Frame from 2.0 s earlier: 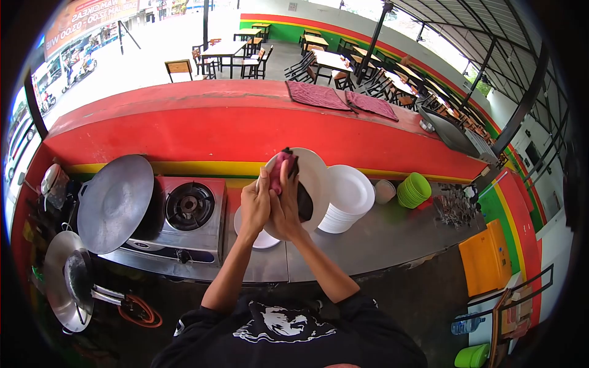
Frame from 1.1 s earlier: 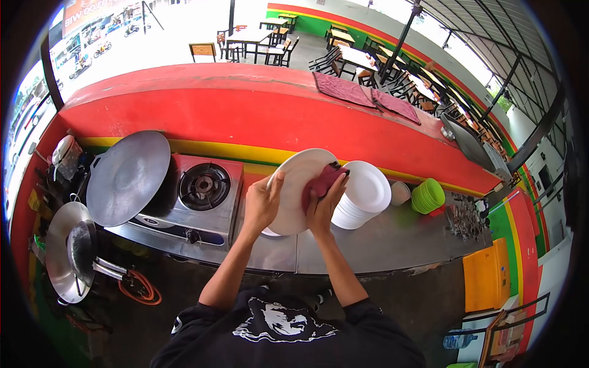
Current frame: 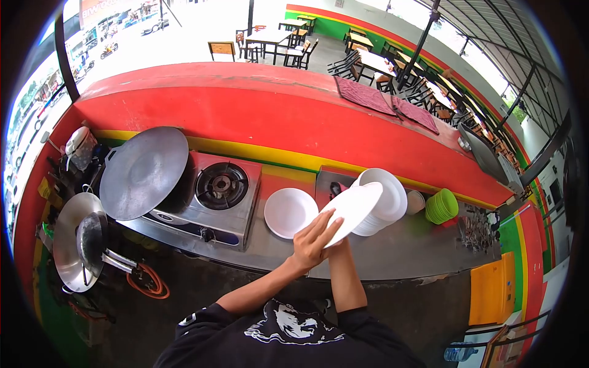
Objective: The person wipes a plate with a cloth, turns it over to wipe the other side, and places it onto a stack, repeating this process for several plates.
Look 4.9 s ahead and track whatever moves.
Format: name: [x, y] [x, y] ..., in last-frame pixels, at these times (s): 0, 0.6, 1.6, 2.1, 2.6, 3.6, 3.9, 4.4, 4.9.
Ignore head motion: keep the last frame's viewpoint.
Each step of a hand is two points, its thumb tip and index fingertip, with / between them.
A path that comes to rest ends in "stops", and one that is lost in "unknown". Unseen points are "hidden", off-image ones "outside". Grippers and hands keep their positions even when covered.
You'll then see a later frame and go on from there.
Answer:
white plate: [349, 213] [351, 218] [348, 199] [342, 215] [327, 219] [335, 208] [313, 220] [323, 241] [322, 213]
pink and black cloth: [336, 190] [355, 184] [360, 190] [335, 186] [366, 187] [313, 201] [333, 185] [366, 217] [366, 192]
left hand: [340, 234]/[340, 218] [347, 244]/[338, 210] [329, 218]/[335, 201] [328, 245]/[317, 214] [311, 212]/[312, 206] [298, 200]/[306, 201] [288, 208]/[295, 221] [289, 221]/[297, 213] [277, 215]/[291, 229]
right hand: [346, 202]/[337, 190] [372, 186]/[366, 179] [363, 187]/[346, 178] [354, 188]/[349, 180] [361, 188]/[374, 178] [298, 222]/[318, 193] [329, 195]/[345, 178] [381, 226]/[359, 207] [373, 191]/[365, 185]

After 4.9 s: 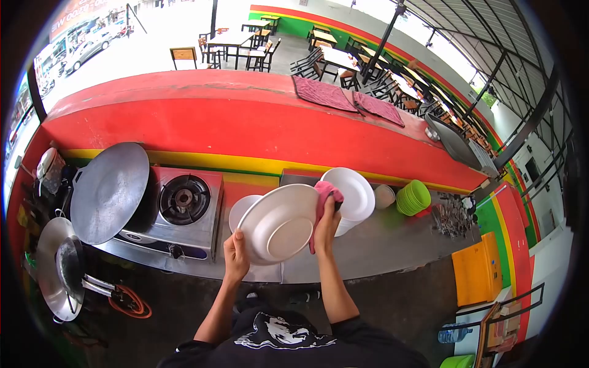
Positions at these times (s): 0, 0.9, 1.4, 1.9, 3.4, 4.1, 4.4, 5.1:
white plate: [280, 224] [260, 218] [276, 255] [270, 219] [259, 242] [254, 222] stops
pink and black cloth: [326, 198] [295, 215] [283, 208] [280, 250] [298, 246] [295, 236] [325, 245] [382, 198]
left hand: [234, 231]/[251, 243] [216, 218]/[235, 234] [268, 227]/[272, 236] [227, 234]/[233, 248] [234, 240]/[235, 243] [239, 232]/[231, 236] [247, 235]/[235, 238] [337, 196]/[323, 184]
right hand: [332, 196]/[324, 189] [284, 230]/[291, 214] [278, 219]/[286, 197] [304, 219]/[283, 207] [297, 241]/[295, 239] [291, 233]/[292, 230] [321, 241]/[319, 240] [377, 197]/[380, 193]

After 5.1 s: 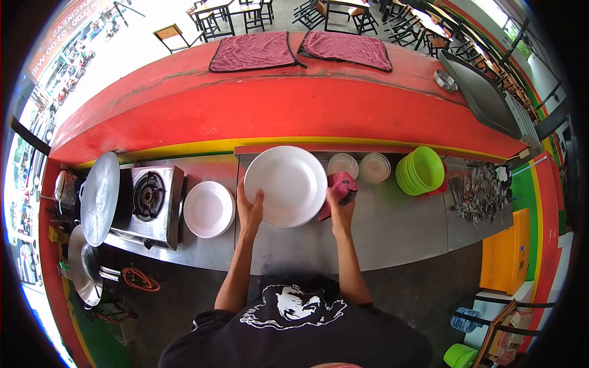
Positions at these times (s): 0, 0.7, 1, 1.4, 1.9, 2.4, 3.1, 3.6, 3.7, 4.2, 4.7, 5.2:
white plate: [286, 186] [287, 226] [277, 296] [279, 337] [297, 346] [298, 343] [306, 348] [333, 346] [332, 352] [300, 348] [314, 359] [285, 342]
pink and black cloth: [340, 190] [350, 226] [316, 283] [262, 347] [275, 333] [304, 341] [328, 322] [315, 340] [324, 331] [298, 348] [319, 331] [347, 335]
left hand: [262, 193]/[246, 177] [241, 242]/[238, 220] [234, 301]/[246, 289] [238, 346]/[250, 338] [255, 351]/[269, 347] [261, 353]/[273, 345] [269, 359]/[282, 349] [294, 354]/[307, 347] [296, 359]/[307, 355] [263, 361]/[276, 358] [279, 366]/[289, 361] [237, 358]/[252, 349]
right hand: [327, 191]/[340, 180] [337, 229]/[349, 215] [305, 292]/[325, 274] [267, 358]/[260, 347] [292, 339]/[277, 336] [303, 354]/[309, 338] [318, 335]/[335, 322] [306, 350]/[321, 340] [315, 339]/[332, 333] [294, 359]/[305, 345] [315, 336]/[324, 335] [346, 335]/[348, 321]

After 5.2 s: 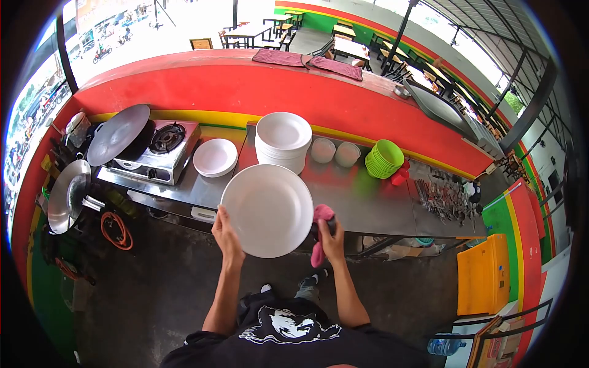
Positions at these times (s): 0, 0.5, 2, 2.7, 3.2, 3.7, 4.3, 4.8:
white plate: [267, 211] [299, 239] [322, 226] [287, 264] [282, 210] [290, 235] [279, 208] [290, 201]
pink and black cloth: [322, 227] [347, 219] [306, 265] [297, 227] [296, 229] [307, 197] [323, 205] [321, 170]
left hand: [220, 206]/[237, 206] [247, 212]/[270, 208] [285, 261]/[302, 250] [292, 238]/[289, 243] [258, 214]/[273, 224] [282, 222]/[283, 233] [240, 205]/[252, 227] [267, 187]/[262, 209]
right hand: [322, 220]/[323, 212] [363, 224]/[349, 216] [347, 222]/[335, 213] [297, 233]/[304, 215] [289, 242]/[304, 222] [298, 213]/[308, 192] [319, 209]/[314, 200] [323, 168]/[314, 172]

